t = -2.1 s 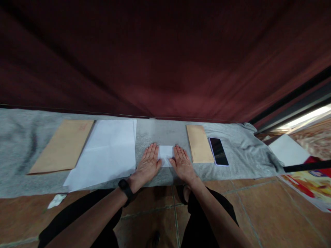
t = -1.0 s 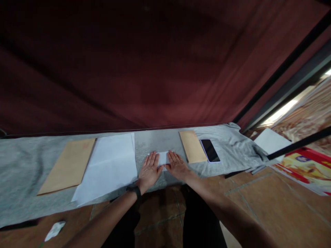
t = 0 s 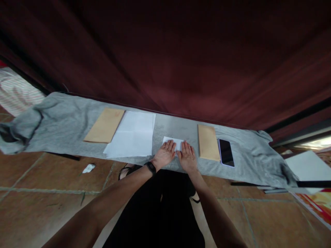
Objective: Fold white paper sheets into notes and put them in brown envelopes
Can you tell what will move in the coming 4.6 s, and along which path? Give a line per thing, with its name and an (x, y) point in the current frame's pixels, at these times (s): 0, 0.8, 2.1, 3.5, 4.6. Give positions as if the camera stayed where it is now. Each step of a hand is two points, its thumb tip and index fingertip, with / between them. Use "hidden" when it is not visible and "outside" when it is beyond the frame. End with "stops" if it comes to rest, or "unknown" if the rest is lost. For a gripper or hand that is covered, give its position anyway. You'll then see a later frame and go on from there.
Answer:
left hand: (175, 153)/(175, 145) (173, 152)/(176, 144) (176, 153)/(176, 144) (170, 149)/(168, 139) (171, 151)/(169, 140)

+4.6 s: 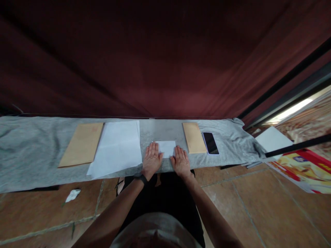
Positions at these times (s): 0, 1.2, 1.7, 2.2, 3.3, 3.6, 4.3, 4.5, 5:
folded white paper note: (164, 149) (163, 148) (169, 141) (167, 149) stops
left hand: (161, 154)/(157, 144) (155, 153)/(153, 144) (158, 148)/(156, 145) (154, 149)/(154, 138) (164, 154)/(166, 144) (164, 154)/(166, 144) (163, 156)/(161, 145) (162, 156)/(161, 145) (161, 160)/(158, 149)
right hand: (172, 158)/(175, 148) (167, 161)/(172, 151) (170, 148)/(166, 149) (178, 150)/(179, 149) (165, 151)/(166, 144) (166, 151)/(167, 143) (174, 152)/(176, 143) (168, 153)/(170, 144) (167, 158)/(171, 147)

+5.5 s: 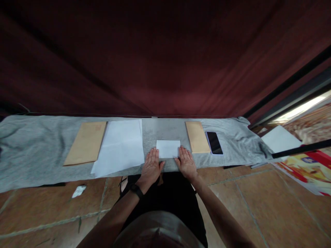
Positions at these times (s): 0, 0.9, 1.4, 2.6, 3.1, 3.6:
brown envelope: (87, 142) (87, 142) (87, 142) (86, 142) (104, 142) (125, 142)
left hand: (163, 162)/(158, 151) (152, 169)/(152, 156) (142, 167)/(139, 155) (93, 147)/(84, 149) unknown
right hand: (176, 159)/(180, 149) (169, 160)/(171, 149) (167, 155)/(168, 145) (169, 151)/(169, 143) (169, 151)/(169, 143) (154, 163)/(156, 147)

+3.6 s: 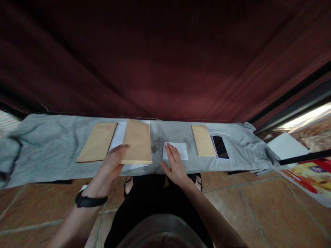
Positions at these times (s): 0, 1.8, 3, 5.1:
brown envelope: (138, 141) (185, 187) (167, 172) (160, 166)
left hand: (131, 147)/(130, 146) (179, 223)/(178, 162) (161, 187)/(173, 162) (153, 171)/(168, 156)

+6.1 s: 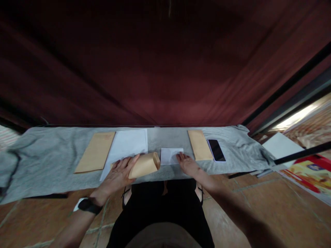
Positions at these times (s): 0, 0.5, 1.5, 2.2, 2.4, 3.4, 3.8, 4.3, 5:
brown envelope: (137, 166) (136, 166) (139, 164) (139, 163) (139, 163) (141, 164) (147, 164) (150, 164) (152, 161)
left hand: (132, 176)/(138, 156) (130, 176)/(136, 156) (134, 174)/(142, 154) (136, 174)/(142, 153) (136, 175)/(142, 153) (141, 176)/(146, 153) (147, 176)/(150, 152) (148, 175)/(151, 152) (150, 170)/(154, 151)
right hand: (182, 164)/(177, 157) (185, 150)/(184, 151) (175, 167)/(174, 158) (183, 161)/(188, 159) (184, 160)/(186, 160) (178, 163)/(177, 167) (169, 162)/(168, 167) (168, 164)/(167, 167) (170, 163)/(170, 165)

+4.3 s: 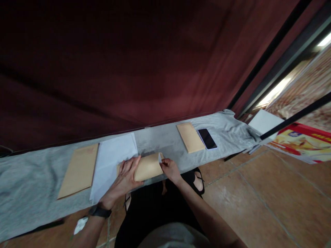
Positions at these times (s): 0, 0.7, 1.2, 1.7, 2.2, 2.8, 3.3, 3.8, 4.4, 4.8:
brown envelope: (141, 169) (143, 166) (153, 149) (154, 151) (155, 150) (157, 149) (157, 148) (156, 152) stops
left hand: (142, 180)/(140, 157) (143, 175)/(143, 155) (140, 161)/(133, 158) (161, 161)/(159, 160) (161, 161)/(159, 160) (161, 160)/(159, 158) (161, 159)/(159, 158) (156, 163)/(153, 159) (159, 150)/(159, 144) (162, 141)/(160, 134)
right hand: (160, 165)/(160, 168) (162, 163)/(162, 166) (169, 158)/(169, 158) (169, 159)/(169, 159) (169, 160)/(169, 159) (170, 159)/(169, 159) (171, 159)/(171, 159) (170, 160)/(169, 156) (167, 164)/(163, 156) (167, 163)/(162, 156)

